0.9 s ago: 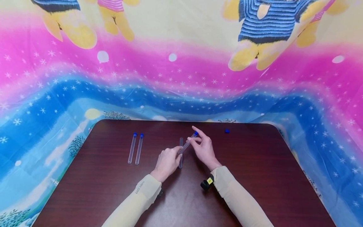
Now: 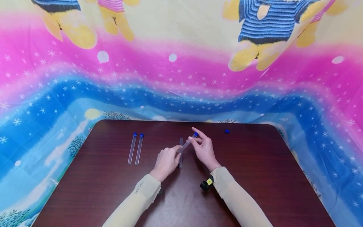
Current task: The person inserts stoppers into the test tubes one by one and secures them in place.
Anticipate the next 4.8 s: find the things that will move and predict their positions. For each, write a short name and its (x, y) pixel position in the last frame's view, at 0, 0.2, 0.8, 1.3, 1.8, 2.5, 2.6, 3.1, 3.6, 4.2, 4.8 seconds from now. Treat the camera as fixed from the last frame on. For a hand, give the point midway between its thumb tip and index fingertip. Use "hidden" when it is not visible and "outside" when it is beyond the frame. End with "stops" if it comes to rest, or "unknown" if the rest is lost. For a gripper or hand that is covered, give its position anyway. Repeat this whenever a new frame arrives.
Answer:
clear test tube with blue stopper: (186, 145) (186, 145) (186, 145) (187, 146) (185, 143) (181, 143) (180, 143) (177, 143) (172, 144) (167, 144) (160, 145)
left hand: (183, 151) (183, 151) (183, 152) (183, 152) (182, 151) (179, 151) (179, 151) (175, 152) (171, 152) (166, 153) (161, 151)
right hand: (192, 132) (192, 132) (193, 133) (193, 133) (195, 133) (203, 132) (203, 132) (209, 131) (215, 131) (220, 128) (225, 128)

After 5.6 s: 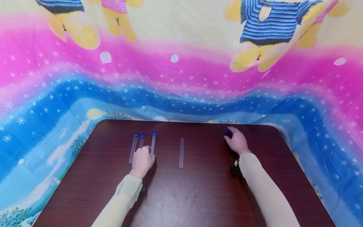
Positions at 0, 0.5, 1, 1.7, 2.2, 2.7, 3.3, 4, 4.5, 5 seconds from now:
left hand: (154, 153) (151, 157) (152, 154) (163, 145) (174, 148) (181, 150) (184, 153) (182, 153) (180, 153) (181, 150)

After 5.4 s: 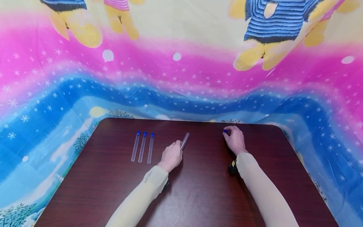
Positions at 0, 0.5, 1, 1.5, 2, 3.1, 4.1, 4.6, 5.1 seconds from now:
clear test tube: (183, 146) (184, 144) (186, 143) (186, 142) (185, 142) (187, 143) (190, 143) stops
blue stopper: (225, 131) (223, 130) (221, 128) (220, 128) (217, 127) (210, 126) (204, 126) (202, 129) (201, 129)
left hand: (183, 148) (183, 148) (186, 147) (186, 146) (186, 146) (188, 147) (190, 147) stops
right hand: (226, 131) (224, 130) (222, 128) (221, 127) (218, 126) (210, 125) (206, 124) (204, 125) (203, 126)

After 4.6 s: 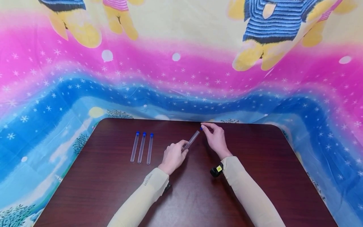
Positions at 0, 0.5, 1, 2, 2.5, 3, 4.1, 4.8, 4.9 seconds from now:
right hand: (204, 125) (202, 126) (202, 125) (197, 128) (196, 128) (198, 126) stops

